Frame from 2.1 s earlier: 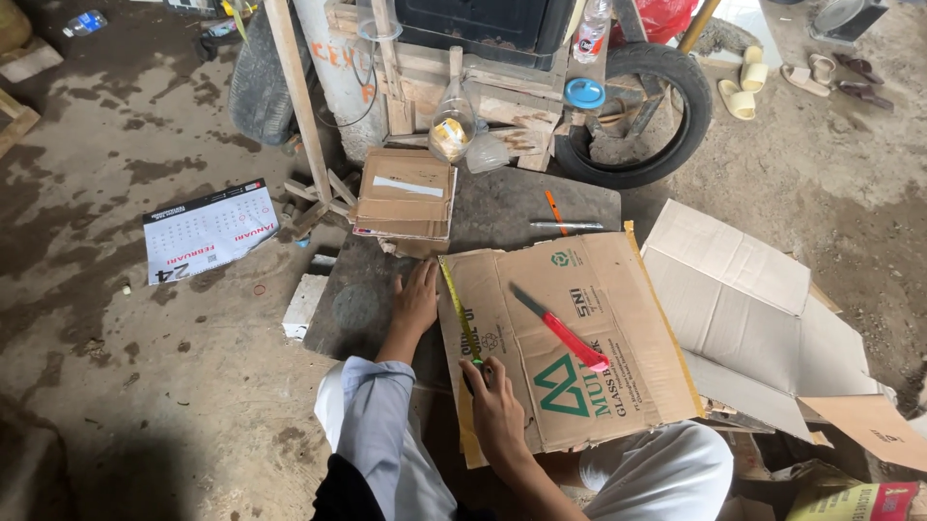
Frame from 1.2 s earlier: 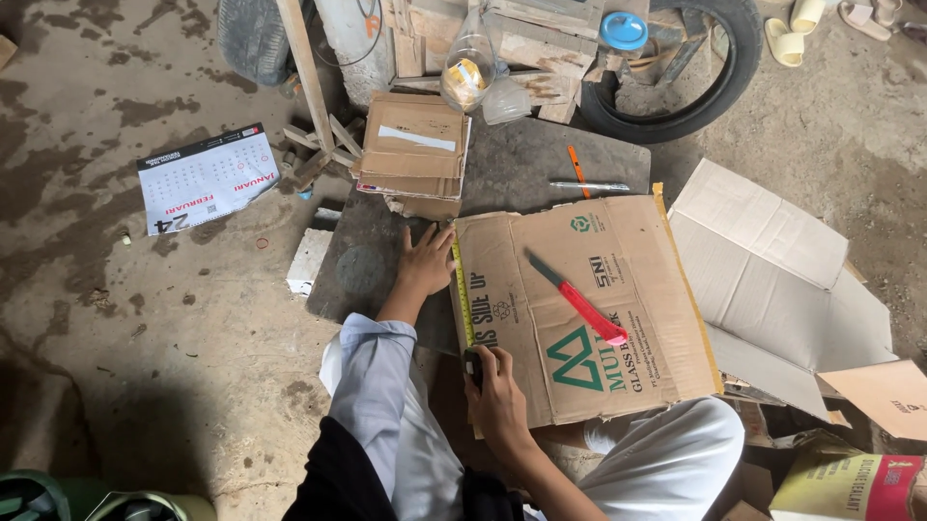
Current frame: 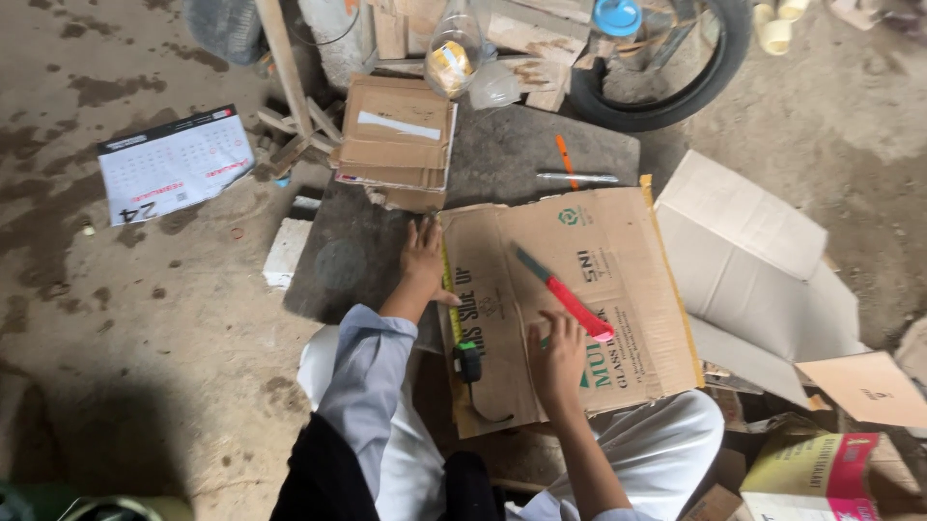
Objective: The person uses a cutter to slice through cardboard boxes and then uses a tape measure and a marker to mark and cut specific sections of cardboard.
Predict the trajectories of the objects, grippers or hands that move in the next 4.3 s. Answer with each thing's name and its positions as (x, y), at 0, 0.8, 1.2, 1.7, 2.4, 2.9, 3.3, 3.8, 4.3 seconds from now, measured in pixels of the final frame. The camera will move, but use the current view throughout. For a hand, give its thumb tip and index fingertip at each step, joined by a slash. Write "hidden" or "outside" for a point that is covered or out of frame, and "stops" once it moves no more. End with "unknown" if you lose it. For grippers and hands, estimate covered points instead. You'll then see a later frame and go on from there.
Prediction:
green and black tape measure: (468, 360) (468, 360) (468, 360) (468, 360) (468, 360) (468, 360) (468, 360) (472, 355) (525, 349)
silver marker pen: (578, 178) (578, 180) (570, 156) (505, 296) (503, 296) (506, 299) (513, 305) (484, 385) (523, 398)
left hand: (464, 307)/(440, 235) (443, 254)/(444, 223) (436, 246)/(437, 215) (437, 251)/(439, 223) (454, 287)/(442, 225) (460, 303)/(443, 229) (461, 303)/(443, 229) (461, 303)/(443, 225) (518, 287)/(501, 213)
right hand: (533, 326)/(540, 312) (570, 169)/(602, 174) (565, 162)/(567, 168) (465, 314)/(475, 305) (467, 313)/(476, 304) (468, 313)/(477, 305) (474, 312)/(482, 307) (465, 369)/(483, 361) (517, 363)/(533, 356)

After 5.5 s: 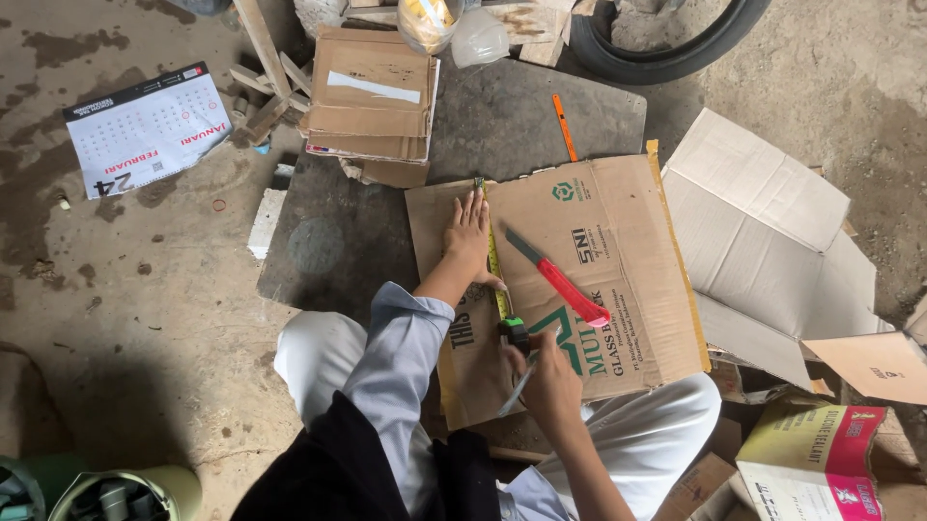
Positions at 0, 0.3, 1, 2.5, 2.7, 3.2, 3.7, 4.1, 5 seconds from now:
green and black tape measure: (514, 334) (515, 338) (515, 338) (518, 336) (536, 328) (572, 216) (572, 181) stops
silver marker pen: (517, 391) (563, 313) (556, 302) (511, 385) (540, 392) (590, 257) (594, 208) (593, 205) (586, 220)
left hand: (504, 292)/(487, 202) (498, 296)/(488, 204) (460, 254)/(486, 200) (503, 290)/(490, 207) (472, 275)/(448, 233) (436, 302)/(412, 276) (454, 258)/(428, 224) (515, 229)/(513, 200) (517, 233)/(527, 199)
right hand: (511, 347)/(533, 343) (520, 286)/(516, 286) (504, 290)/(514, 290) (501, 347)/(525, 327) (528, 341)/(541, 320) (576, 233)/(556, 211) (591, 188)/(568, 165) (585, 189)/(566, 163) (540, 210)/(536, 206)

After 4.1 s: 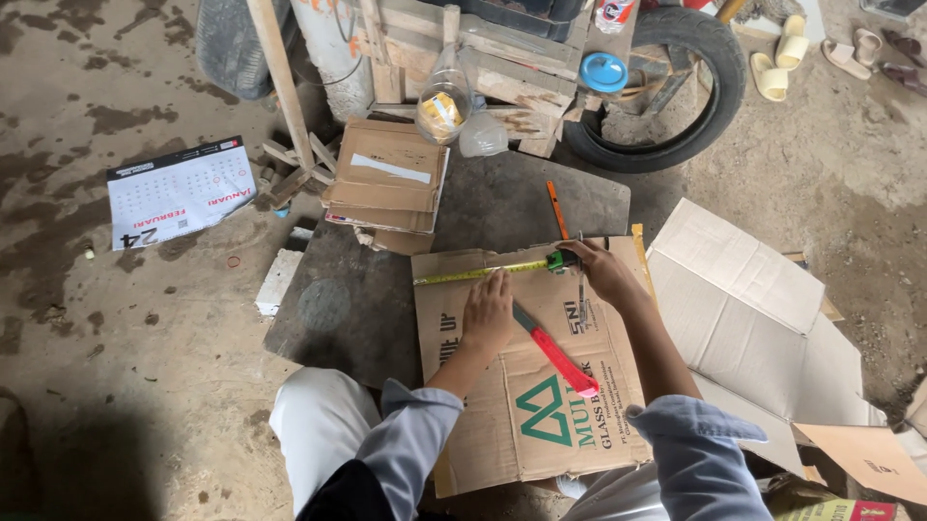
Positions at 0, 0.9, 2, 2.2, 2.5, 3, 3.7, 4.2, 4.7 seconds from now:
green and black tape measure: (562, 259) (566, 259) (566, 259) (566, 259) (560, 259) (549, 279) (583, 341) (586, 339) (586, 351)
silver marker pen: (581, 282) (575, 296) (568, 286) (567, 284) (574, 285) (567, 292) (596, 358) (607, 364) (602, 404)
left hand: (510, 301)/(509, 275) (512, 305)/(522, 274) (509, 303)/(521, 275) (509, 302)/(520, 274) (510, 301)/(520, 275) (480, 378)/(497, 349) (493, 409)/(464, 365) (510, 416)/(475, 365) (510, 416)/(474, 363)
right hand: (573, 267)/(556, 244) (533, 284)/(529, 281) (533, 277)/(540, 274) (532, 277)/(539, 274) (561, 268)/(561, 258) (550, 290)/(545, 269) (583, 350)/(575, 333) (590, 353)/(596, 335) (584, 389)/(600, 384)

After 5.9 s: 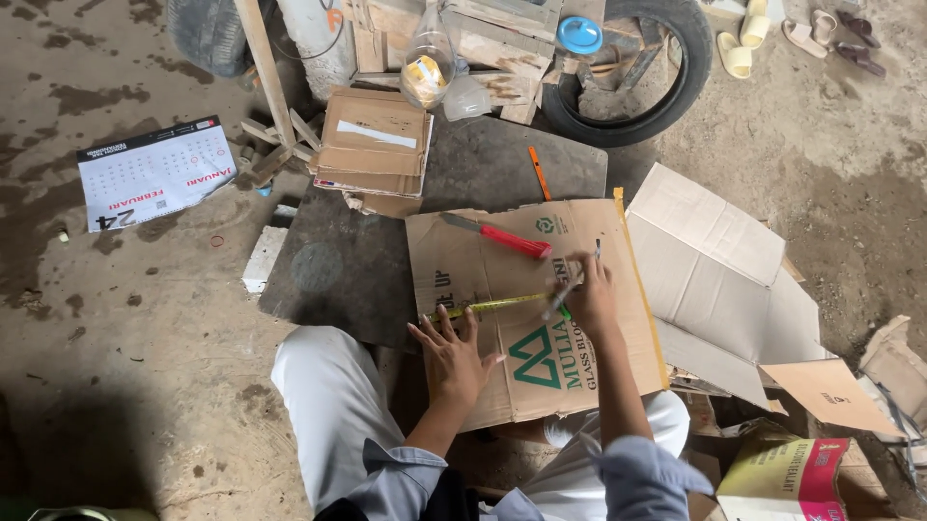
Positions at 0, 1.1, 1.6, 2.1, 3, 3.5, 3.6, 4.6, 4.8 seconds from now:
green and black tape measure: (568, 291) (572, 288) (565, 286) (565, 286) (565, 286) (565, 286) (565, 286) (594, 258) (603, 221)
silver marker pen: (569, 288) (564, 288) (545, 327) (547, 337) (565, 278) (564, 277) (564, 277) (618, 271) (621, 229)
left hand: (501, 356)/(467, 310) (508, 351)/(484, 302) (508, 346)/(485, 304) (519, 331)/(529, 305) (531, 328)/(539, 304) (530, 327)/(538, 302) (530, 327)/(539, 302) (448, 180)/(444, 159) (506, 235)/(509, 217)
right hand: (550, 285)/(569, 262) (553, 293)/(571, 269) (537, 316)/(538, 313) (536, 317)/(537, 305) (540, 288)/(549, 283) (538, 291)/(548, 284) (539, 292)/(548, 286) (590, 273)/(603, 249) (595, 230)/(613, 213)

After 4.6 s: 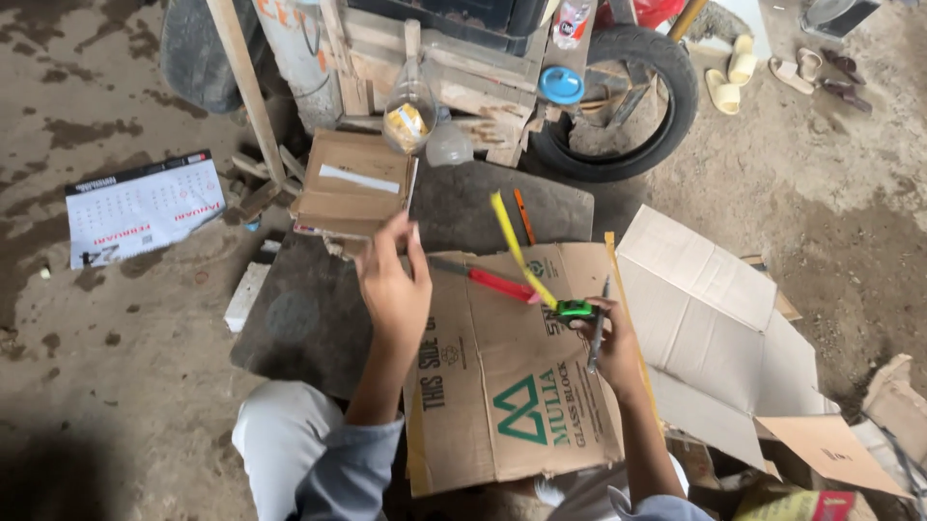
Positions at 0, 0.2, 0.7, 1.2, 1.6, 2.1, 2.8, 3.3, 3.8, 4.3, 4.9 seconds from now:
printed brown cardboard sheet: (524, 362) (524, 362) (524, 362) (524, 362) (524, 362) (524, 362) (524, 362) (524, 362) (524, 362) (514, 354) (494, 333)
green and black tape measure: (575, 311) (584, 272) (577, 229) (606, 263) (530, 411) (514, 393) (506, 403) (507, 403) (519, 398) (659, 458) (618, 472)
silver marker pen: (600, 326) (602, 281) (586, 227) (613, 273) (528, 438) (509, 416) (508, 424) (509, 430) (516, 441) (677, 502) outside
red-handled cutter knife: (485, 279) (492, 280) (496, 246) (463, 229) stops
left hand: (417, 239)/(411, 219) (485, 284)/(488, 266) (487, 253)/(484, 236) (449, 235)/(452, 220) (465, 286)/(470, 266) (459, 301)/(483, 272) (497, 307)/(482, 271) (503, 331)/(483, 273) (487, 299)/(471, 260) (433, 462)/(406, 457) (406, 441)/(398, 426)
right hand: (571, 327)/(584, 302) (577, 280)/(595, 265) (565, 236)/(578, 217) (587, 265)/(608, 252) (516, 411)/(535, 399) (499, 397)/(513, 385) (492, 408)/(517, 393) (494, 410)/(519, 395) (508, 405)/(531, 395) (661, 462)/(679, 458) (623, 489)/(637, 478)

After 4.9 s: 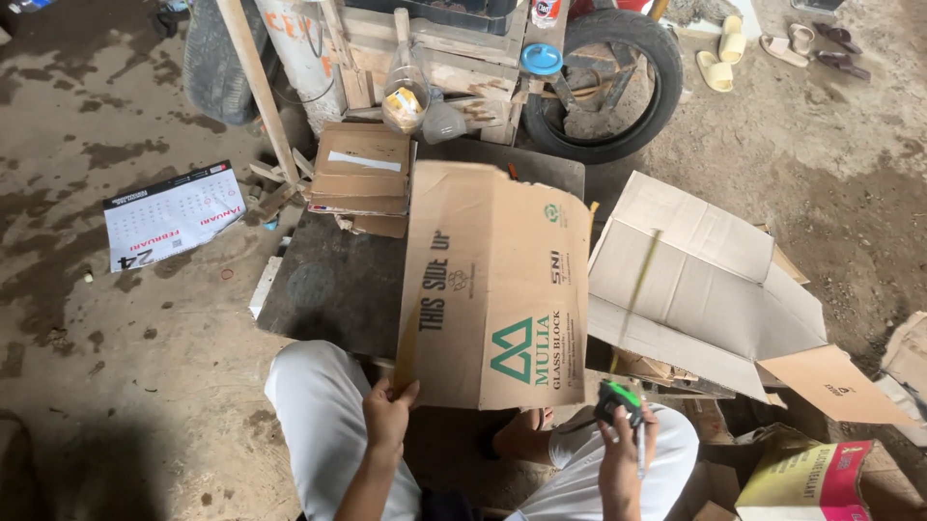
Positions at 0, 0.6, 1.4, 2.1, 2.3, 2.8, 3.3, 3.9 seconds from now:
printed brown cardboard sheet: (495, 289) (492, 314) (418, 339) (409, 311) stops
green and black tape measure: (618, 404) (602, 395) (597, 340) (549, 298) stops
silver marker pen: (640, 441) (621, 429) (609, 362) (557, 291) (558, 257) (529, 222) (519, 212) (508, 214)
red-handled cutter knife: (455, 200) (455, 200) (455, 200) (455, 200) (455, 200) (456, 206) (556, 190) (542, 394)
left hand: (417, 383)/(410, 371) (392, 402)/(382, 392) (325, 233)/(344, 219) (503, 264)/(503, 237) (502, 262)/(501, 241) (501, 259)/(497, 242) (491, 251)/(506, 228) (491, 219)/(473, 217)
right hand: (620, 412)/(634, 404) (600, 402)/(617, 395) (585, 341)/(611, 331) (549, 282)/(559, 261) (562, 267)/(549, 244) (463, 216)/(463, 194) (546, 214)/(547, 215) (535, 419)/(543, 407)

